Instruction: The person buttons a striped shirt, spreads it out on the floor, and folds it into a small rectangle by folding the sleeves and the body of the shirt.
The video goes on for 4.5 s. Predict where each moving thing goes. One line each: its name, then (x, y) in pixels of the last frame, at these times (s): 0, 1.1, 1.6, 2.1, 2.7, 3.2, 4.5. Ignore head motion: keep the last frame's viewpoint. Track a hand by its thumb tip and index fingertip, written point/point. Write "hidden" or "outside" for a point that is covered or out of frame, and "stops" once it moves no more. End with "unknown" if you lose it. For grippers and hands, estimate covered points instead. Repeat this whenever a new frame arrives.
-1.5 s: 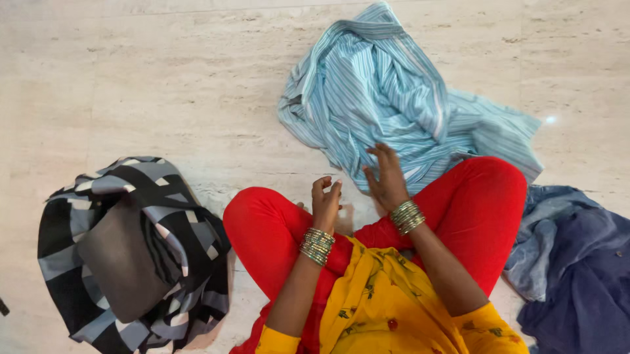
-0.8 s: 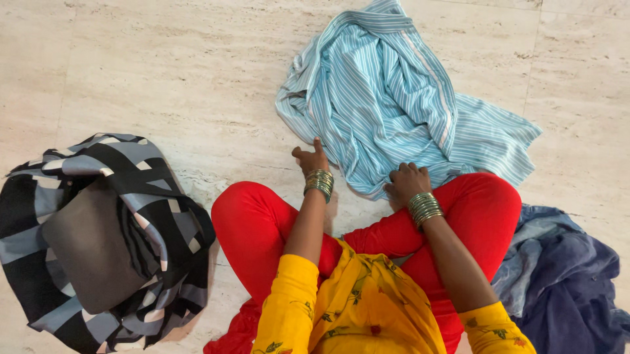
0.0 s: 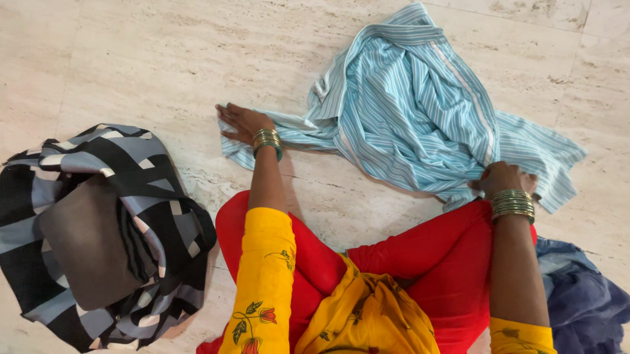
light blue striped shirt: (413, 118) (413, 119) (413, 122) (402, 121) (402, 126) (397, 125) (388, 115)
left hand: (244, 110)/(224, 100) (340, 133)/(328, 132) (363, 124)/(366, 117) (386, 108)/(379, 102) (392, 97)/(390, 100) (374, 109)/(372, 108) (373, 133)/(373, 129)
right hand: (471, 185)/(484, 185) (461, 75)/(463, 74) (434, 77)/(438, 78) (406, 105)/(415, 106) (405, 111)/(412, 111) (407, 106)/(408, 109) (382, 134)/(387, 131)

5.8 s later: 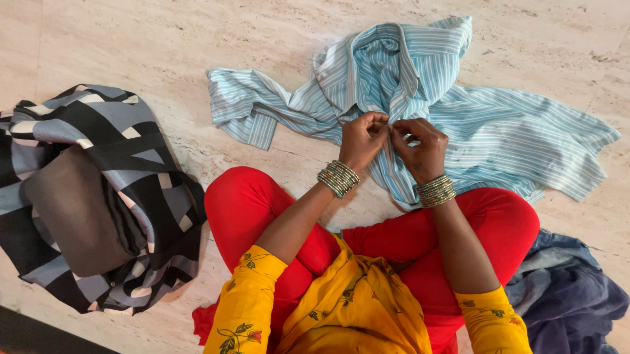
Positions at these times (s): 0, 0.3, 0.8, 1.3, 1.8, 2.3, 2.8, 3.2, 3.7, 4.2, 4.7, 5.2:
left hand: (388, 128)/(387, 120) (387, 126)/(387, 110) (386, 124)/(382, 107) (377, 114)/(369, 95) (373, 109)/(369, 83) (372, 111)/(371, 91) (380, 115)/(374, 94) (373, 107)/(368, 99) (397, 142)/(399, 142) (394, 139)/(395, 143) stops
right hand: (394, 132)/(396, 124) (397, 127)/(395, 121) (396, 125)/(396, 123) (386, 133)/(390, 109) (399, 127)/(408, 110) (370, 144)/(390, 125) (404, 134)/(410, 136) (406, 146)/(414, 140) (405, 142)/(424, 117) (415, 131)/(419, 124) (404, 139)/(409, 129) (410, 139)/(406, 131)

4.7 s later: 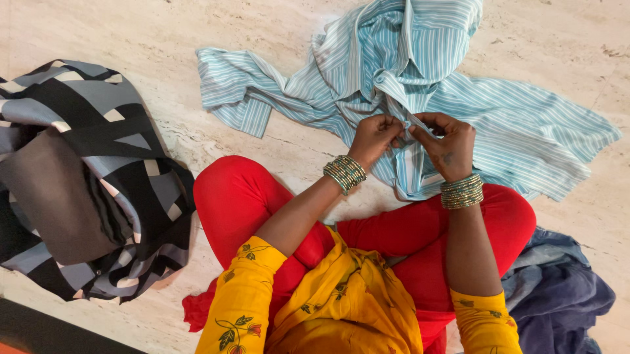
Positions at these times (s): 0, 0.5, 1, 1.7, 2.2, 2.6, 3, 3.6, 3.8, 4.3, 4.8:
left hand: (401, 125)/(403, 130) (400, 125)/(402, 131) (403, 127)/(399, 135) (398, 130)/(394, 138) (394, 105)/(393, 112) (377, 94)/(379, 90) (395, 121)/(399, 117) (409, 123)/(408, 129) (409, 125)/(408, 132) (398, 132)/(399, 134) (399, 137)/(402, 143)
right hand: (412, 128)/(418, 116) (418, 127)/(414, 118) (409, 130)/(412, 122) (406, 136)/(409, 124) (413, 137)/(426, 119) (421, 128)/(426, 120) (429, 118)/(430, 117) (426, 121)/(428, 119) (424, 125)/(422, 119) (415, 137)/(412, 128) (412, 139)/(413, 127)

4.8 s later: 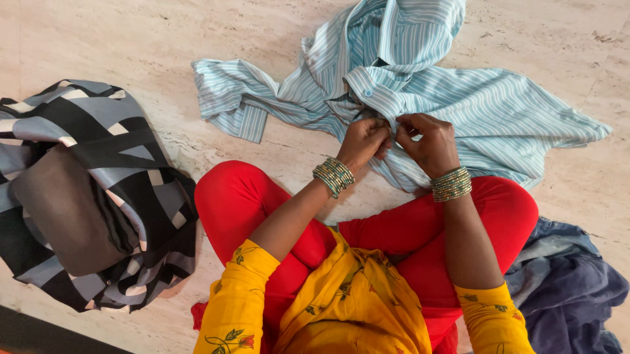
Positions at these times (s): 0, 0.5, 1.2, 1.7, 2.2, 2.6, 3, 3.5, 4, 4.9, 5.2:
light blue striped shirt: (399, 96) (400, 95) (394, 91) (391, 83) (392, 79) (390, 77) (385, 72) (379, 84) (371, 84) stops
left hand: (388, 129)/(391, 135) (390, 121)/(388, 136) (364, 76)/(364, 88) (368, 104)/(361, 96) (388, 93)/(381, 86) (386, 91)/(377, 95) (383, 115)/(379, 119) (388, 126)/(390, 130) (391, 124)/(393, 123) (385, 119)/(386, 130) (382, 116)/(386, 124)
right hand: (399, 130)/(399, 118) (393, 130)/(400, 125) (407, 134)/(417, 116) (415, 121)/(434, 112) (436, 134)/(437, 123) (431, 129)/(433, 129) (395, 96)/(401, 80) (410, 115)/(420, 105) (395, 127)/(405, 108) (387, 124)/(395, 117) (385, 124)/(388, 117)

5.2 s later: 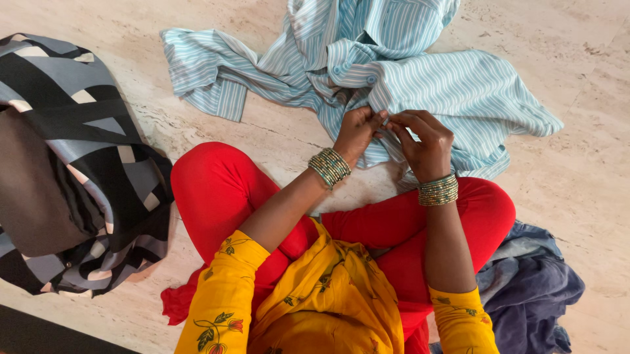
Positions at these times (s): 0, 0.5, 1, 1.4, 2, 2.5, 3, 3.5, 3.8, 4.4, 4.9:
left hand: (386, 113)/(388, 122) (390, 113)/(390, 126) (353, 70)/(355, 67) (373, 114)/(375, 107) (370, 122)/(375, 113) (385, 123)/(383, 123) (392, 127)/(387, 134) (389, 127)/(390, 131) (391, 126)/(389, 131) (388, 125)/(388, 138) (384, 123)/(383, 133)
right hand: (391, 123)/(395, 116) (395, 123)/(400, 113) (397, 119)/(400, 113) (388, 108)/(394, 109) (391, 119)/(392, 110) (391, 127)/(393, 128) (405, 129)/(423, 117) (393, 137)/(412, 120) (391, 139)/(410, 120) (389, 133)/(405, 121) (387, 128)/(393, 120)

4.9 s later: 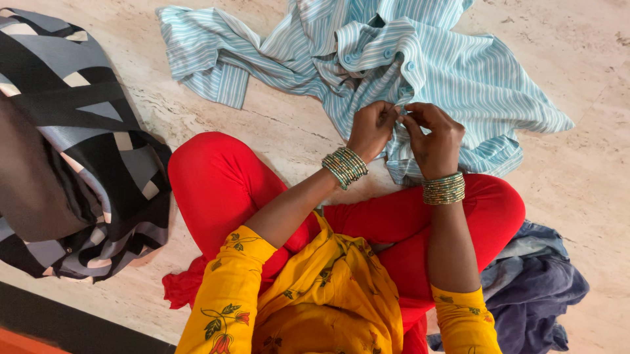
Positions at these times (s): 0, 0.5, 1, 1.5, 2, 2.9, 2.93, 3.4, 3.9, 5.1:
light blue striped shirt: (396, 67) (394, 67) (439, 60) (441, 64) (441, 91) (450, 77) (448, 78) (439, 71) (443, 65) (436, 95)
left hand: (400, 110)/(398, 121) (383, 91)/(382, 91) (343, 70)/(319, 32) (282, 56)/(270, 34) (339, 31)/(329, 27) outside outside outside outside (352, 29)/(356, 2)
right hand: (404, 116)/(411, 108) (379, 140)/(418, 98) (523, 120)/(562, 71) (481, 129)/(483, 128) (504, 138)/(520, 125) (576, 127)/(594, 135) (580, 127)/(600, 136) (599, 128)/(617, 130) (624, 93)/outside (569, 205)/(570, 207)

